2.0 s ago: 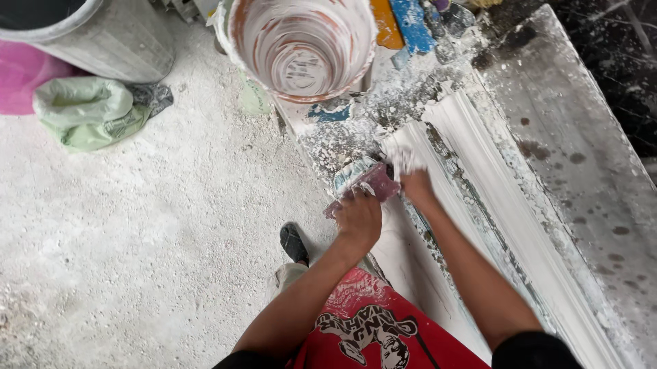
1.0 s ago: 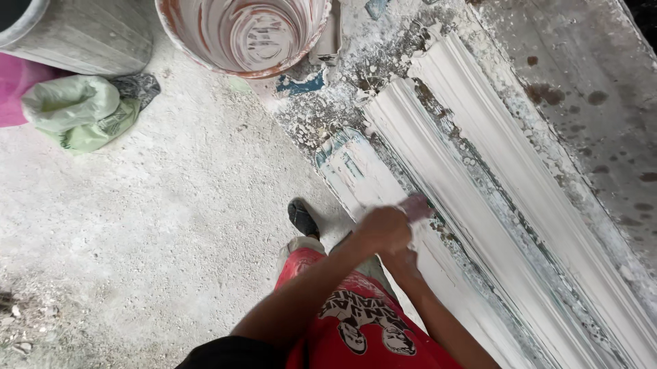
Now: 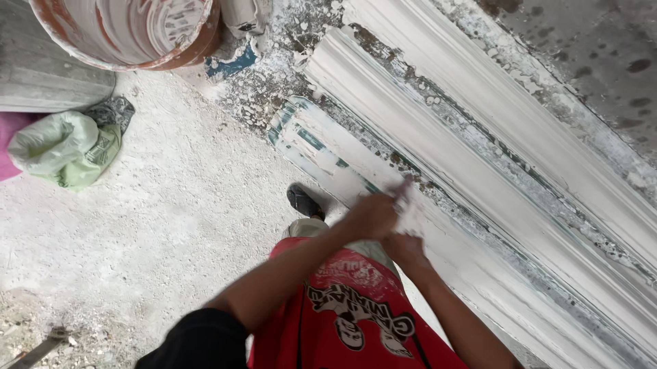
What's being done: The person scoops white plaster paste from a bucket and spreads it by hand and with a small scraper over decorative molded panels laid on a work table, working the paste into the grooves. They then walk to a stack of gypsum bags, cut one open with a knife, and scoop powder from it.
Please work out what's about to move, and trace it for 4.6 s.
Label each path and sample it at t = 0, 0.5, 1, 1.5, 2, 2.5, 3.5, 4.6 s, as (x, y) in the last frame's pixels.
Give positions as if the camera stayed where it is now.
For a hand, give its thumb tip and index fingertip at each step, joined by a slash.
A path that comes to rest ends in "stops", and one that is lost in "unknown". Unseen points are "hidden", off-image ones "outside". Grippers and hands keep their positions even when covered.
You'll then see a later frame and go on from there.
purple plastic scraper: (401, 192) (397, 175) (327, 126) (388, 186) (441, 229) (542, 308) (503, 279) outside
left hand: (392, 218)/(384, 217) (397, 197)/(388, 182) (320, 153)/(312, 155) (379, 208)/(382, 200) (426, 260)/(421, 257) (541, 331)/(525, 332) (493, 314)/(487, 306) outside
right hand: (380, 218)/(385, 204) (375, 212)/(377, 188) (315, 173)/(321, 135) (361, 207)/(385, 173) (409, 252)/(423, 229) (489, 323)/(506, 304) (478, 296)/(509, 272) outside

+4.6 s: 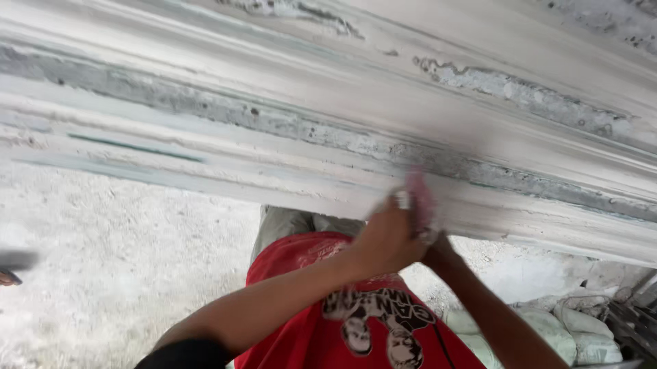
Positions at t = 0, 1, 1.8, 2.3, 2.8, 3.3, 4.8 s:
purple plastic scraper: (418, 202) (442, 196) (498, 214) (476, 209) (555, 222) outside outside
left hand: (424, 230)/(408, 222) (446, 223)/(439, 212) (503, 239)/(491, 233) (483, 230)/(473, 213) (556, 246)/(554, 242) outside/(649, 265) outside/(647, 274)
right hand: (392, 212)/(407, 184) (432, 217)/(442, 195) (469, 232)/(488, 198) (463, 230)/(481, 195) (522, 238)/(536, 210) (615, 264)/(621, 243) (605, 270)/(604, 257)

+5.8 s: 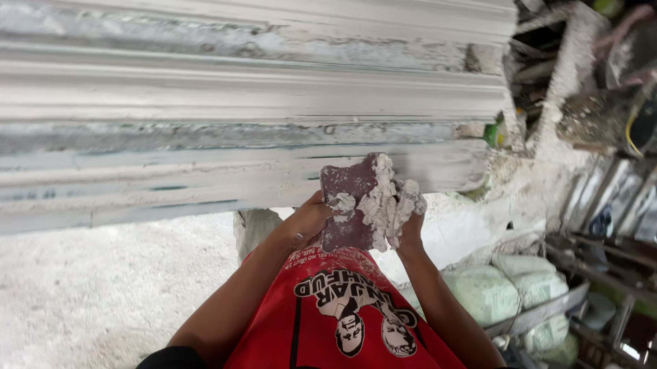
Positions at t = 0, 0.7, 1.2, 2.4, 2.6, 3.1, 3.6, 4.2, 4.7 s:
purple plastic scraper: (351, 203) (395, 187) (393, 166) (512, 174) (499, 174) (511, 174) (439, 162) (465, 160) (472, 169)
left hand: (336, 207)/(343, 193) (399, 190)/(403, 187) (394, 186)/(387, 186) (513, 181)/(504, 189) (502, 186)/(500, 196) (505, 202)/(502, 201) (437, 190)/(429, 156) (492, 174)/(475, 169) (469, 180)/(464, 173)
right hand: (407, 199)/(398, 186) (531, 177)/(523, 169) (413, 197)/(412, 161) (493, 194)/(501, 160) (506, 188)/(508, 156) (505, 167)/(508, 155) (528, 135)/(519, 135) (484, 156)/(476, 155) (499, 162)/(489, 159)

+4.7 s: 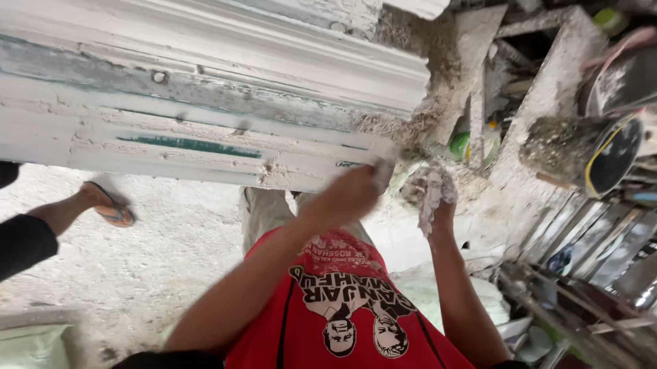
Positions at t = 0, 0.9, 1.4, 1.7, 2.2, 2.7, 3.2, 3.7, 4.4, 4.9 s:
purple plastic scraper: (382, 172) (377, 159) (377, 166) (367, 173) (339, 169) (437, 183) (479, 182) (462, 163) (351, 137) (236, 162)
left hand: (372, 185)/(376, 176) (368, 166)/(362, 166) (370, 171)/(363, 177) (367, 175)/(359, 184) (351, 176)/(342, 178) (430, 202)/(424, 199) (471, 198)/(471, 192) (455, 170)/(451, 187) (340, 154)/(344, 144) (230, 181)/(237, 163)
right hand: (432, 173)/(426, 167) (415, 179)/(399, 164) (417, 186)/(394, 174) (408, 195)/(385, 184) (422, 199)/(406, 189) (466, 191)/(467, 177) (481, 182)/(477, 179) (468, 204)/(465, 201) outside (482, 161)/(483, 152)

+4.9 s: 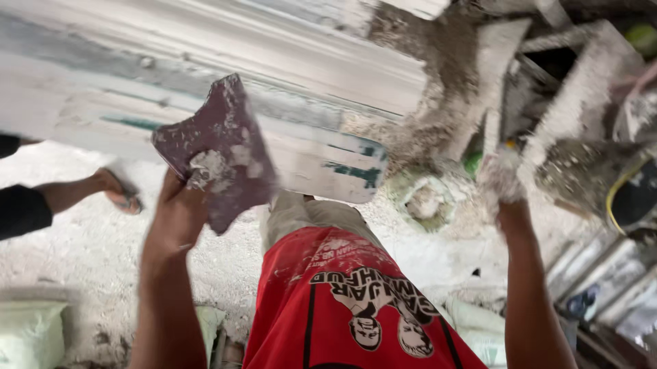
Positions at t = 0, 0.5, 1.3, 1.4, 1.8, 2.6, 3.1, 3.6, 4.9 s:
purple plastic scraper: (219, 154) (382, 177) (448, 211) (456, 213) (461, 186) (419, 188) (504, 229) (503, 261) (450, 159)
left hand: (210, 172)/(220, 155) (373, 191)/(367, 175) (434, 234)/(438, 235) (442, 239)/(449, 233) (452, 210)/(475, 186) (399, 217)/(414, 212) (468, 239)/(481, 233) (474, 258)/(499, 248) (435, 168)/(425, 168)
right hand: (487, 177)/(489, 168) (390, 204)/(379, 187) (496, 204)/(482, 186) (493, 201)/(484, 190) (484, 219)/(475, 219) (562, 215)/(536, 177) (565, 214)/(514, 181) (561, 207)/(530, 165) (439, 202)/(441, 179)

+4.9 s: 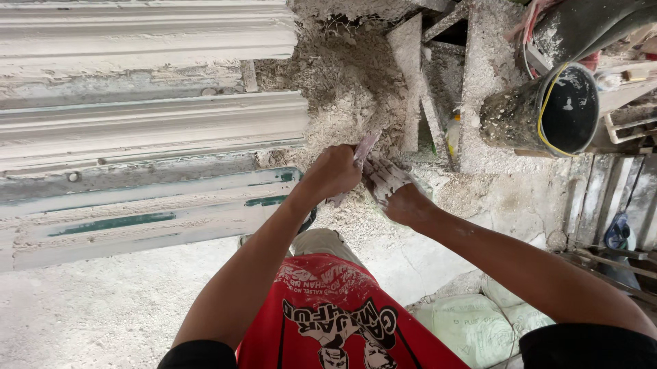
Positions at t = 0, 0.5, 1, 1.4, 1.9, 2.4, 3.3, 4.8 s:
purple plastic scraper: (362, 156) (360, 178) (393, 187) (385, 201) (190, 206) (34, 314) outside outside
left hand: (352, 168)/(348, 171) (358, 181)/(356, 180) (373, 205)/(380, 203) (360, 216)/(375, 207) (204, 236)/(205, 222) (26, 332)/(27, 311) outside outside
right hand: (378, 195)/(368, 175) (374, 198)/(363, 179) (393, 195)/(386, 179) (404, 188)/(399, 173) (412, 120)/(415, 113) (242, 155)/(248, 151) outside outside

